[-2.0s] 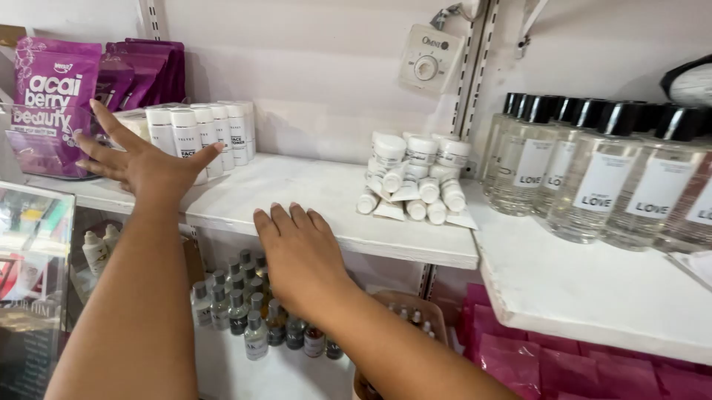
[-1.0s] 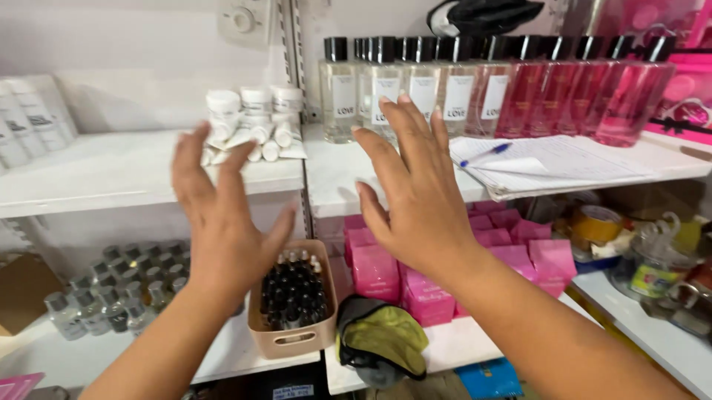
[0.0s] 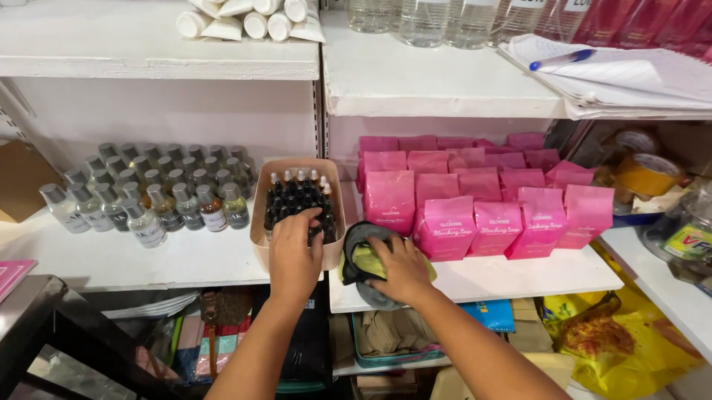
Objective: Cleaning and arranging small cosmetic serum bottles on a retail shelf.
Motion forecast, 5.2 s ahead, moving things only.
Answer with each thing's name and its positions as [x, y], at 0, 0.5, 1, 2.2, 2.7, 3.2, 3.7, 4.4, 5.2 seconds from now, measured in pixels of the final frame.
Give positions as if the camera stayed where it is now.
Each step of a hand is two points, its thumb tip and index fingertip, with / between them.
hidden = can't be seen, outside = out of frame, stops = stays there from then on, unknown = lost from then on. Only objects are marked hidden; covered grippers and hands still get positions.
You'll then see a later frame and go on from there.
yellow and grey cleaning cloth: [369, 261] [384, 222] [387, 216] [418, 190] [413, 210] [400, 221] [420, 184] [416, 176] [403, 203]
dark serum dropper bottle with white label: hidden hidden [320, 228] [362, 177] [369, 202] [350, 194] [356, 208] [367, 232] [353, 216]
left hand: [320, 235]/[317, 211] [316, 235]/[317, 216] [318, 213]/[312, 209] [380, 183]/[363, 165] [358, 183]/[375, 178] [355, 195]/[372, 182] [393, 219]/[373, 176] [383, 214]/[349, 176] [324, 196]/[341, 193]
right hand: [366, 290]/[367, 238] [391, 228]/[396, 206] [390, 222]/[396, 207] [405, 194]/[419, 170] [386, 232]/[413, 191] [398, 235]/[406, 195] [412, 201]/[415, 181] [410, 173]/[412, 156] [390, 208]/[386, 179]

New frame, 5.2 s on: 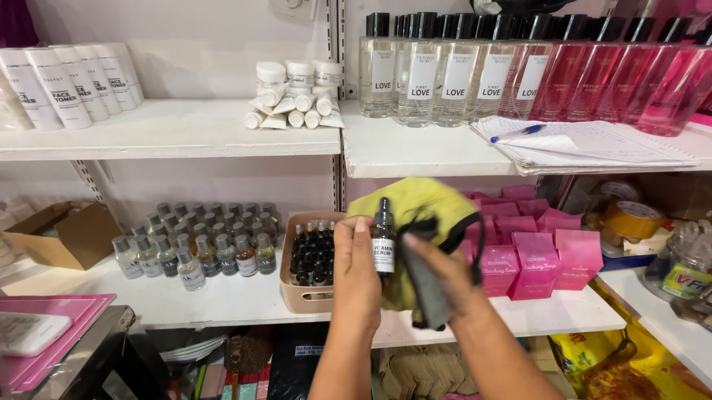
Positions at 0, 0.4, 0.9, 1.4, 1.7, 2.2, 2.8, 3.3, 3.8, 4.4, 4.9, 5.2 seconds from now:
yellow and grey cleaning cloth: [423, 231] [405, 226] [361, 102] [382, 127] [420, 114] stops
dark serum dropper bottle with white label: [383, 242] [361, 229] [326, 208] [258, 106] [243, 74] [136, 54] [80, 97] [76, 93] [78, 93] [97, 88] stops
left hand: [360, 227]/[372, 225] [382, 229]/[380, 230] [310, 185]/[322, 184] [233, 85]/[246, 101] [221, 54]/[224, 72] [92, 79]/[67, 54] [85, 131]/outside [85, 127]/outside [90, 127]/[2, 98] [98, 129]/[1, 103] [255, 203]/[233, 178] [318, 244]/[316, 235]
right hand: [413, 234]/[408, 213] [399, 232]/[396, 218] [358, 105]/[382, 61] [381, 135]/[381, 103] [261, 41]/[266, 28] [126, 15]/[129, 17] [64, 66]/[70, 65] [66, 85]/[81, 84] [72, 91]/[87, 88] [135, 80]/[126, 75] [254, 198]/[241, 188] [337, 247]/[333, 239]

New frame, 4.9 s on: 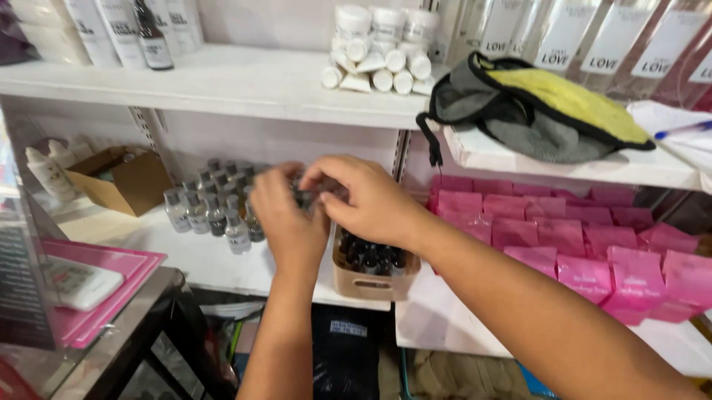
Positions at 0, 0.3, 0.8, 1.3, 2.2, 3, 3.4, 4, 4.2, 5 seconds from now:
yellow and grey cleaning cloth: [532, 109] [532, 109] [532, 109] [532, 109] [631, 43] [510, 157] [550, 154] [542, 199] [566, 203] [561, 203]
dark serum dropper bottle with white label: hidden hidden [395, 266] [407, 248] [452, 122] hidden hidden [522, 124] [534, 164] [611, 145]
left hand: [318, 198]/[299, 169] [376, 247]/[375, 236] [372, 261]/[376, 247] [410, 260]/[401, 235] [449, 107]/[444, 113] [498, 168]/[496, 128] [549, 136]/[565, 148] [522, 136]/[499, 114] [571, 174]/[528, 147] [634, 167]/[579, 103]
right hand: [324, 199]/[310, 186] [394, 250]/[390, 240] [398, 264]/[396, 257] [414, 230]/[410, 213] [636, 35]/outside [528, 155]/[578, 90] [608, 154]/[684, 84] [583, 222]/[677, 169] [594, 213]/[653, 165] [599, 234]/[678, 180]

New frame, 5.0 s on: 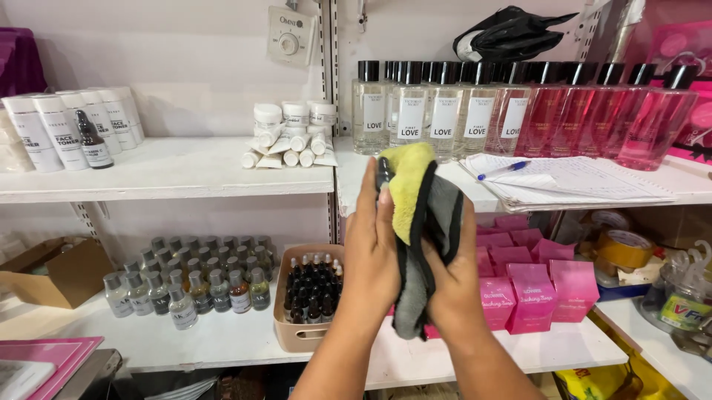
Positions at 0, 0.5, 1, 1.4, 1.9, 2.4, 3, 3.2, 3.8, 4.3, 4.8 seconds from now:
yellow and grey cleaning cloth: [418, 222] [424, 201] [417, 159] [393, 158] [397, 173] stops
dark serum dropper bottle with white label: [384, 178] [384, 203] [384, 226] [308, 171] [238, 150] [163, 131] [94, 141] [91, 143] [98, 140] [97, 139] [110, 145]
left hand: [389, 190]/[368, 154] [395, 207]/[375, 169] [375, 210]/[351, 146] [294, 164]/[295, 167] [212, 147]/[232, 145] [136, 128]/[155, 130] [55, 185]/[5, 157] [53, 186]/[5, 156] [53, 185]/[11, 156] [56, 185]/[16, 157] [84, 184]/[25, 175]
right hand: [425, 239]/[463, 195] [428, 203]/[459, 155] [422, 156]/[448, 98] [387, 169]/[382, 137] [260, 113]/[255, 101] [155, 104]/[160, 103] [80, 118]/[81, 113] [74, 121]/[80, 116] [86, 144]/[93, 127] [90, 149]/[98, 123] [131, 178]/[117, 161]

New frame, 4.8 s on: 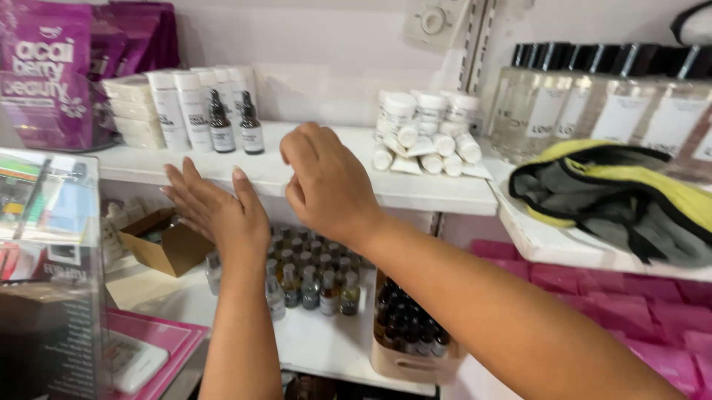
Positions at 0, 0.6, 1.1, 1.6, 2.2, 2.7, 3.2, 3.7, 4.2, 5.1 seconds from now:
yellow and grey cleaning cloth: [614, 200] [614, 200] [614, 200] [614, 200] [614, 200] [674, 129] [666, 124] [695, 131] [702, 127] [672, 155]
dark serum dropper bottle with white label: hidden hidden [446, 331] [511, 325] [594, 276] [587, 145] [628, 169] [673, 195] [661, 211] [603, 143]
left hand: [238, 175]/[187, 160] [411, 310]/[409, 300] [426, 325]/[433, 314] [501, 335]/[492, 300] [608, 317]/[606, 254] [595, 134]/[579, 116] [653, 165]/[664, 144] [665, 160]/[686, 175] [686, 162]/[659, 162] [610, 127]/[589, 125]
right hand: [298, 176]/[293, 157] [435, 332]/[434, 314] [456, 322]/[452, 311] [515, 296]/[510, 289] [686, 186]/outside outside outside outside outside [703, 165]/[707, 124]

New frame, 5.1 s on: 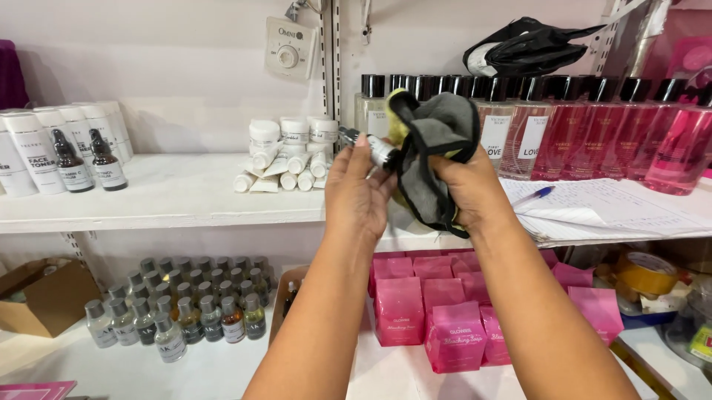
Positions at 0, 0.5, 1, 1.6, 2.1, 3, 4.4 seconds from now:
yellow and grey cleaning cloth: [434, 153] [395, 162] [404, 157] [419, 186] [394, 178] stops
dark serum dropper bottle with white label: [106, 163] [106, 163] [106, 163] [106, 163] [106, 163] [106, 163] [146, 133]
dark serum dropper bottle with white label: [373, 148] hidden hidden [347, 149] [205, 129] [137, 157] [147, 159]
left hand: [366, 137]/[368, 135] [386, 150]/[371, 140] [390, 142]/[393, 136] [341, 148]/[338, 149] [191, 130]/[191, 132] [45, 181]/[9, 151] [65, 192]/[26, 155]
right hand: [427, 159]/[428, 132] [411, 147]/[400, 104] [419, 146]/[394, 124] [395, 168]/[377, 167] [249, 118]/[250, 95] [118, 127]/[118, 126] [124, 113]/[137, 112]

